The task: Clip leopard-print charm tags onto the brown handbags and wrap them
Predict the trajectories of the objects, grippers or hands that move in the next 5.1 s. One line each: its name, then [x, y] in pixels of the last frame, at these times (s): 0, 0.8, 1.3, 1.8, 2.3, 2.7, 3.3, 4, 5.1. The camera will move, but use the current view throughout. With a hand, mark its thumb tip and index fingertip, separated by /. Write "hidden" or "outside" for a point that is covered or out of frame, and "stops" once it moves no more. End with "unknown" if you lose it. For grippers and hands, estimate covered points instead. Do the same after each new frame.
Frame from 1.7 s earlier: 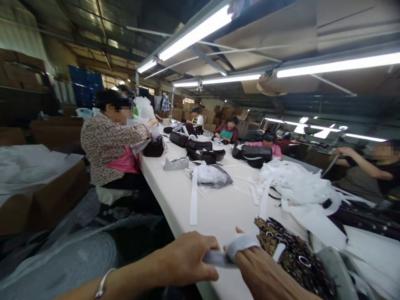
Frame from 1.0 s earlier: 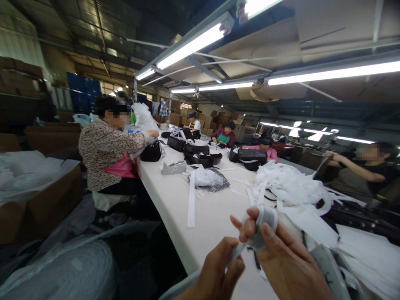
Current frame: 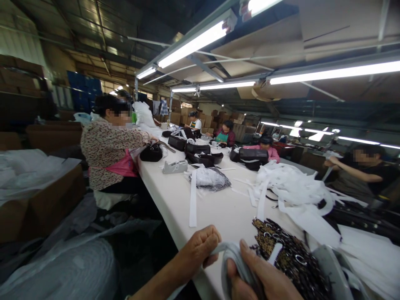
strap in white protective sleeve: [233, 257] [213, 271] [221, 260] [228, 251] [234, 286] [242, 271] [243, 277] [227, 244] [225, 245]
left hand: [219, 236]/[220, 255] [212, 265]/[208, 263] unknown

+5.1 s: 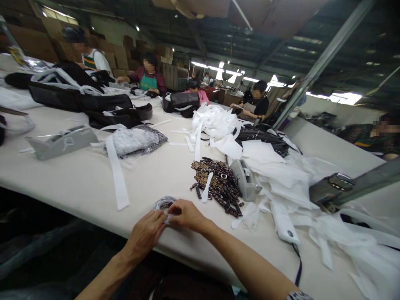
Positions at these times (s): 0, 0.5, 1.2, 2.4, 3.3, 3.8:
short white wrapping strip: [207, 187] [205, 196] [182, 209] hidden [160, 215] [160, 215]
left hand: [165, 221]/[169, 218] [164, 221]/[169, 217] [153, 206]/[158, 205] [163, 223]/[167, 217] [157, 208]/[159, 210] [159, 211]/[161, 211]
right hand: [171, 218]/[170, 212] [210, 192]/[203, 189] [191, 206]/[194, 211] [165, 223]/[167, 228] [165, 213]/[167, 214] [162, 212]/[166, 214]

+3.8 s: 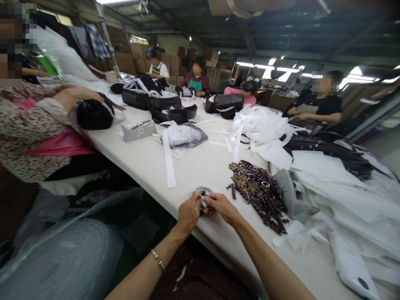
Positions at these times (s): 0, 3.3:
strap in white protective sleeve: [202, 197] [220, 192]
short white wrapping strip: [203, 201] [227, 186]
left hand: [199, 199]/[201, 199] [206, 197]/[207, 183]
right hand: [203, 199]/[206, 202] [220, 192]/[222, 198]

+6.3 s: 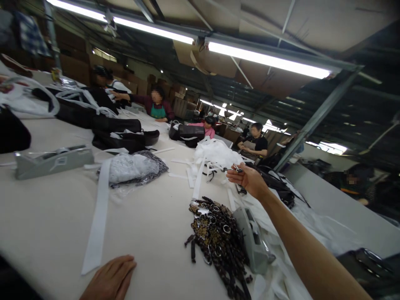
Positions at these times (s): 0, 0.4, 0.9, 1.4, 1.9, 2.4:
dark leather strap with metal clasp: [230, 170] [218, 183] [187, 259] [161, 289] outside [162, 295]
left hand: [132, 277]/[136, 264] [132, 275]/[136, 270] outside outside outside/[151, 295] outside
right hand: [239, 164]/[233, 169] [231, 203]/[226, 195] outside [175, 296]/[171, 281] outside [171, 297]/[173, 299]

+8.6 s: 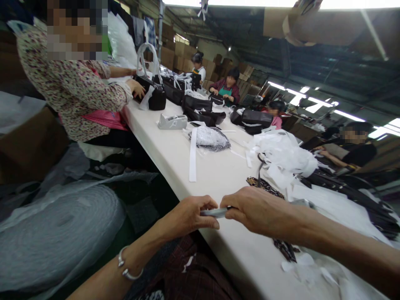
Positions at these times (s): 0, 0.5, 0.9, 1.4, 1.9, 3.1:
dark leather strap with metal clasp: [230, 208] [237, 213] [237, 210] [237, 214] [236, 226] [231, 190]
white protective strap sleeve: [214, 212] [210, 216] [221, 216] [218, 215] [220, 225] [193, 207]
left hand: [218, 226]/[217, 216] [204, 220]/[201, 227] [216, 223]/[218, 230] [213, 218]/[215, 215] [215, 229]/[217, 236] [196, 202]/[194, 213]
right hand: [228, 212]/[229, 217] [256, 216]/[258, 225] [239, 213]/[245, 219] [244, 214]/[254, 227] [242, 225]/[244, 232] [257, 165]/[272, 174]

